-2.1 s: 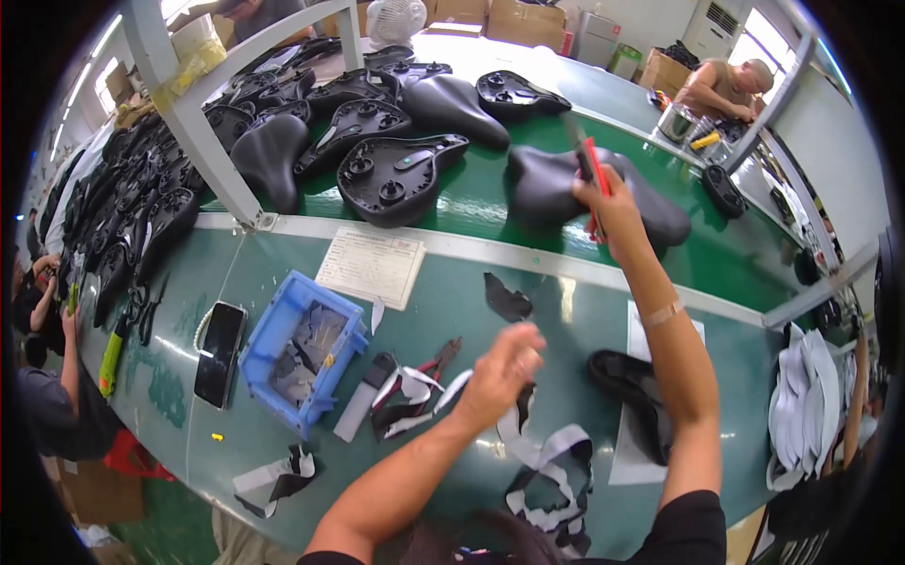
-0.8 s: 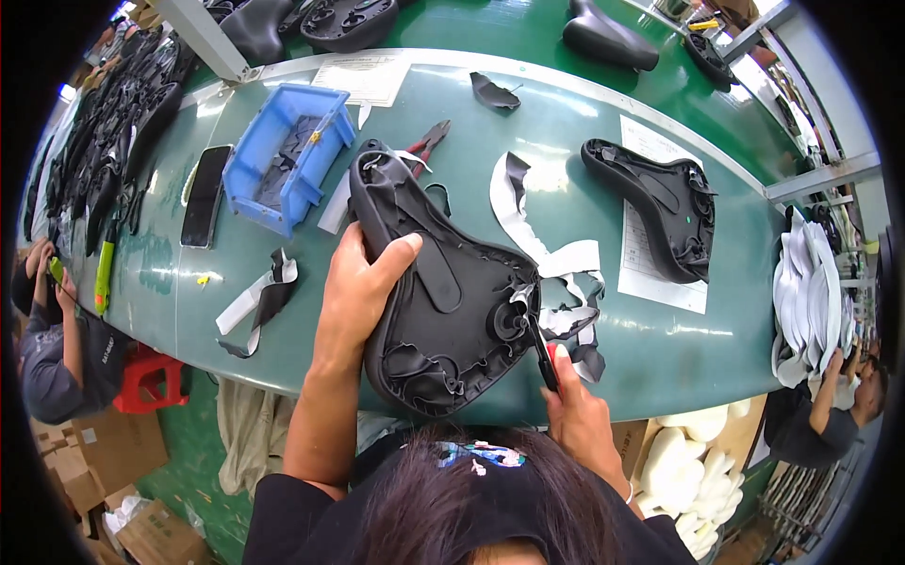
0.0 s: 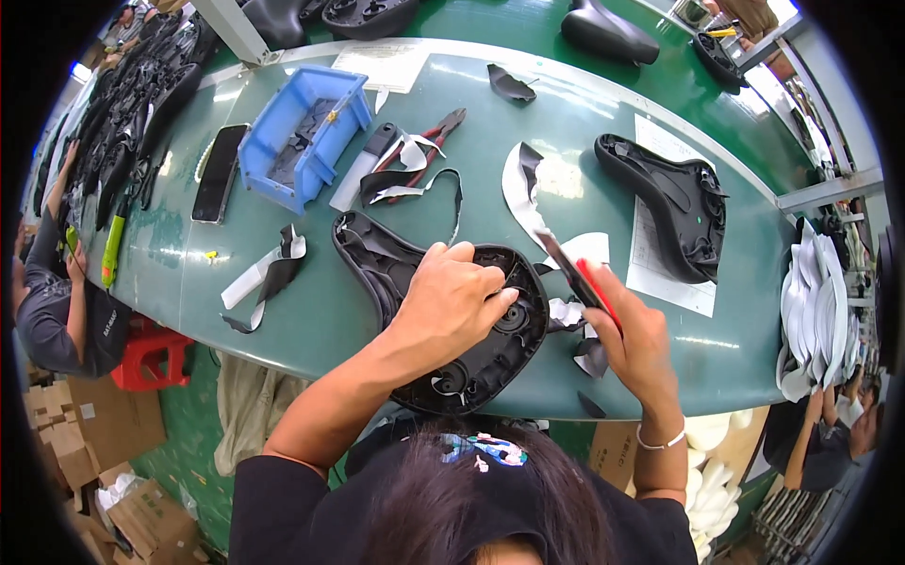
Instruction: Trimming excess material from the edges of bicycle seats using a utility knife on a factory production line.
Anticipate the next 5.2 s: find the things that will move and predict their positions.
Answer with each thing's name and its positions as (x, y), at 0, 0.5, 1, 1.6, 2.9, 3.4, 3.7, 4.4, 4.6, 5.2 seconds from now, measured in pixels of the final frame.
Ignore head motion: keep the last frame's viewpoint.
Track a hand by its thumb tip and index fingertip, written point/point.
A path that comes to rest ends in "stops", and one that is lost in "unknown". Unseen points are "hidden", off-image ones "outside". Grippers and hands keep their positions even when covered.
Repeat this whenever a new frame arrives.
red utility knife: (583, 282) (555, 357) (544, 277) (587, 253) (592, 330) (538, 375) (580, 331) (516, 22) (570, 16) (617, 295)
black bicycle seat: (452, 325) (466, 325) (461, 287) (532, 322) (484, 328) (481, 316) (481, 318) outside stops
black bicycle seat: (607, 32) (607, 32) (607, 32) (607, 32) (607, 32) (607, 32) (607, 32) (502, 5) (533, 6) (476, 245)
black and white cover strip: hidden (458, 255) (489, 195) (348, 276) hidden hidden hidden hidden hidden hidden
left hand: (512, 299)/(484, 299) (411, 199)/(422, 214) (511, 186)/(474, 193) (206, 284)/(263, 349) (484, 286)/(464, 229) (440, 212)/(433, 237) (452, 265)/(432, 245) (518, 188)/(511, 190) (519, 179)/(519, 184) (465, 174)/(465, 170)
right hand: (586, 310)/(604, 253) (563, 405)/(561, 357) (548, 325)/(552, 274) (617, 275)/(582, 246) (571, 348)/(579, 333) (551, 418)/(546, 364) (562, 355)/(565, 332) (499, 10)/(508, 11) (552, 3)/(567, 4) (594, 323)/(622, 274)

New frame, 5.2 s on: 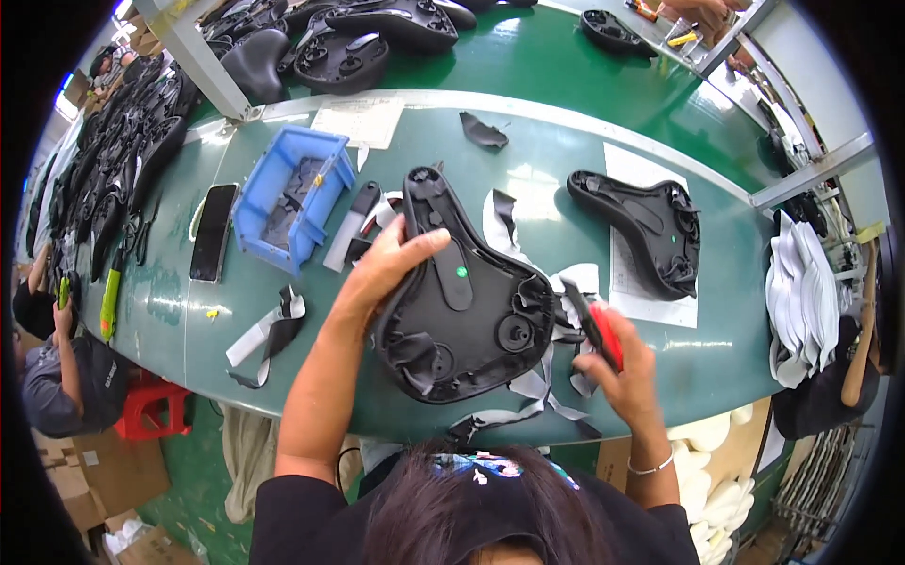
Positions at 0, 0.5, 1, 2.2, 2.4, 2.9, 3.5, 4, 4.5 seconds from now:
red utility knife: (595, 328) (553, 336) (538, 311) (545, 380) (539, 351) (524, 334) (538, 341) (561, 346) (582, 316)
black bicycle seat: (460, 299) (461, 308) (436, 349) (454, 375) (447, 375) (444, 323) (445, 299) (480, 365) (475, 319)
black and white cover strip: hidden hidden hidden (422, 312) (498, 311) (424, 206) (410, 209) (198, 332) hidden
left hand: (443, 234)/(442, 226) (468, 236)/(458, 224) (411, 303)/(382, 276) (409, 306)/(417, 324) (499, 322)/(493, 298) (410, 199)/(417, 223) (391, 191)/(394, 211) (139, 300)/(162, 329) (471, 353)/(448, 308)
right hand: (576, 356)/(597, 309) (566, 374)/(561, 330) (505, 350)/(542, 283) (563, 413)/(554, 376) (556, 389)/(553, 344) (538, 377)/(537, 332) (560, 362)/(549, 321) (584, 376)/(564, 336) (589, 349)/(583, 309)

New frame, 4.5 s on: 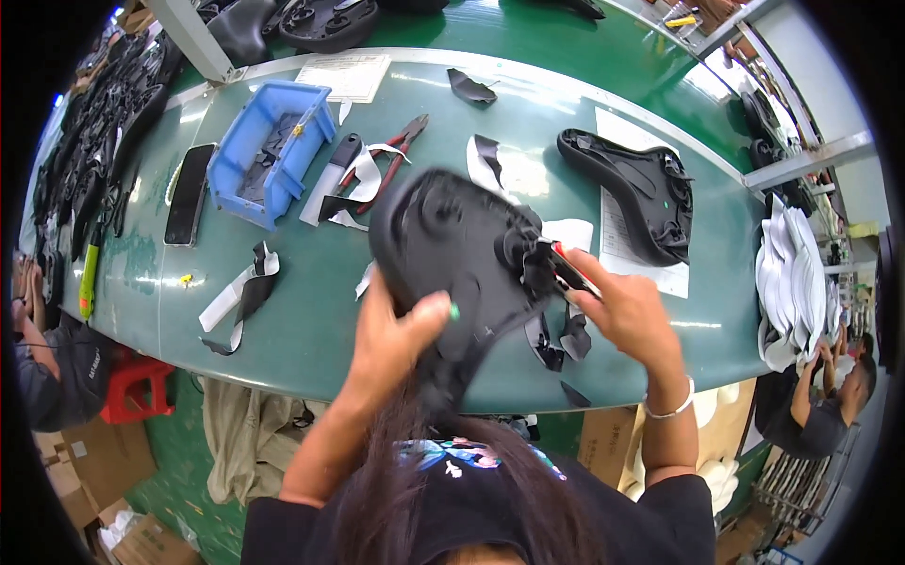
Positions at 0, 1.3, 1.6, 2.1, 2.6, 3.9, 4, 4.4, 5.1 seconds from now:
red utility knife: (568, 270) (637, 59) outside (529, 10) (583, 207) (493, 252) (554, 223) (568, 264) (540, 266)
black bicycle seat: (455, 275) outside outside stops
black bicycle seat: hidden outside outside outside (497, 223) (392, 311) (413, 308) (439, 319) (446, 302)
black and white cover strip: hidden hidden hidden hidden hidden hidden (517, 266) (508, 266) (486, 220)
left hand: (451, 303)/(427, 258) (462, 83)/(431, 61) (504, 166)/(497, 142) (504, 159)/(501, 148) (470, 159)/(466, 162) (356, 249)/(349, 233) (342, 260)/(315, 241) (513, 278)/(493, 268) (467, 211)/(471, 200)
right hand: (577, 306)/(570, 263) (616, 70)/(620, 67) outside (516, 5)/(523, 7) (566, 226)/(576, 201) (487, 287)/(506, 224) (534, 250)/(544, 206) (553, 303)/(566, 251) (551, 297)/(551, 250)

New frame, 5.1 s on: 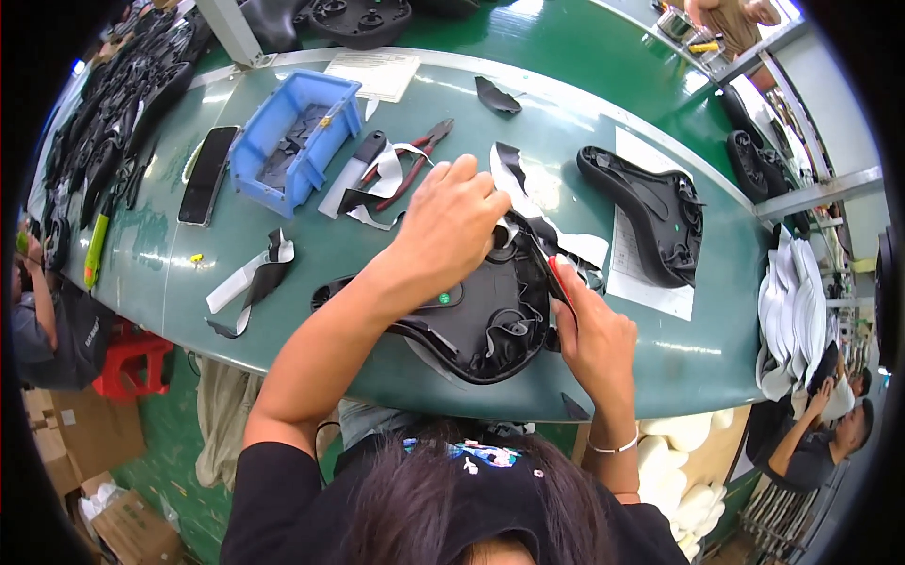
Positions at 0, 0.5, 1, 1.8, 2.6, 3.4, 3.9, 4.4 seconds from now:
red utility knife: (554, 280) (535, 262) (580, 321) (721, 291) (573, 315) (540, 370) (618, 256) (548, 301)
black bicycle seat: (467, 308) (487, 339) (482, 345) (488, 197) (416, 15) stops
black bicycle seat: (652, 209) (652, 209) (652, 209) (652, 209) (469, 260) (440, 288) (458, 317) (456, 330)
black and white cover strip: (506, 230) (412, 302) (472, 256) hidden hidden hidden hidden hidden
black and white cover strip: hidden hidden hidden hidden hidden hidden (567, 270) (500, 260)
left hand: (489, 219)/(493, 209) (411, 251)/(450, 282) (444, 251)/(445, 229) (445, 138)/(442, 147) (423, 204)/(425, 202) (409, 226)/(399, 216) (407, 287)/(357, 240) (513, 257)/(500, 272)
right hand: (562, 311)/(566, 265) (577, 267)/(547, 241) (600, 350)/(590, 300) (709, 291)/(714, 293) (552, 333)/(558, 310) (530, 398)/(554, 349) (598, 266)/(611, 235) (556, 330)/(547, 288)

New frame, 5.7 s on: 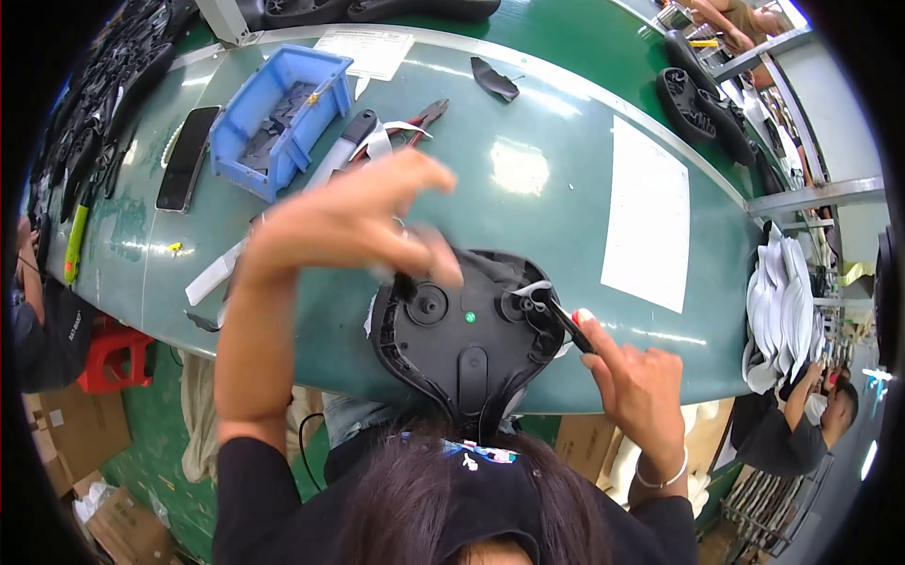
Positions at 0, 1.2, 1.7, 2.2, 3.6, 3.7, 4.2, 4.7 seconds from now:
red utility knife: (573, 329) (675, 127) (658, 166) (603, 292) (598, 288) (575, 306) (557, 288) (564, 246)
black bicycle seat: (686, 105) (686, 105) (644, 107) (474, 239) (446, 306) (444, 308) (460, 292) (488, 306)
black and white cover strip: hidden hidden hidden hidden (517, 278) (530, 287) (507, 235) (431, 228)
left hand: (415, 224)/(413, 198) (519, 280)/(543, 269) (514, 139)/(524, 145) (483, 179)/(477, 175) (526, 266)/(507, 263) (529, 264)/(509, 273) (512, 227)/(501, 206) (437, 216)/(461, 220)
right hand: (595, 362)/(588, 317) (663, 114)/(663, 117) (653, 155)/(646, 156) (593, 317)/(603, 273) (579, 320)/(600, 268) (584, 320)/(600, 276) (566, 318)/(569, 271) (596, 269)/(575, 234)

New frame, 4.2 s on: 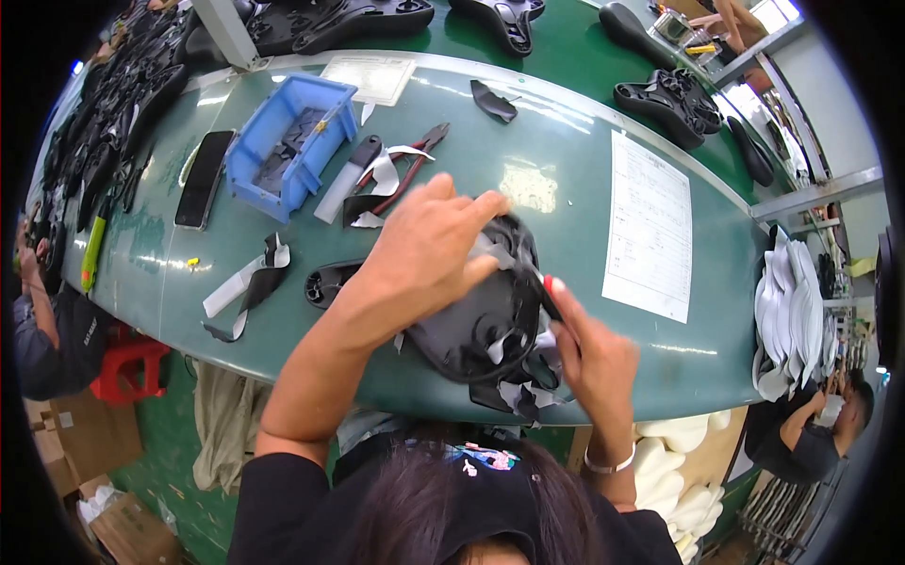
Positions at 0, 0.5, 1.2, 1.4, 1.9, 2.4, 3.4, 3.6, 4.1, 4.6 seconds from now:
red utility knife: (550, 299) (555, 258) (573, 306) (569, 348) (590, 388) (687, 143) (572, 291) (567, 278) (560, 367) (552, 262)
black bicycle seat: (460, 308) (489, 321) (478, 348) (476, 343) outside outside outside outside outside hidden
black bicycle seat: (670, 105) (670, 105) (670, 105) (670, 105) (670, 105) (670, 105) (469, 248) (471, 257) (426, 306) (465, 341)
black and white cover strip: (495, 250) (420, 247) (531, 282) (488, 151) (441, 184) (544, 280) hidden hidden hidden hidden
left hand: (500, 242)/(488, 222) (424, 236)/(450, 238) (511, 273)/(514, 265) (503, 117)/(513, 147) (423, 213)/(418, 191) (508, 208)/(508, 202) (470, 181)/(463, 183) (492, 187)/(478, 188) (407, 235)/(396, 234) (489, 315)/(478, 280)
right hand: (561, 329)/(561, 283) (588, 279)/(566, 245) (591, 336)/(578, 290) (581, 384)/(585, 337) (577, 396)/(581, 371) (677, 129)/(676, 132) (583, 309)/(589, 263) (581, 306)/(559, 262) (547, 386)/(571, 343) (531, 296)/(548, 252)

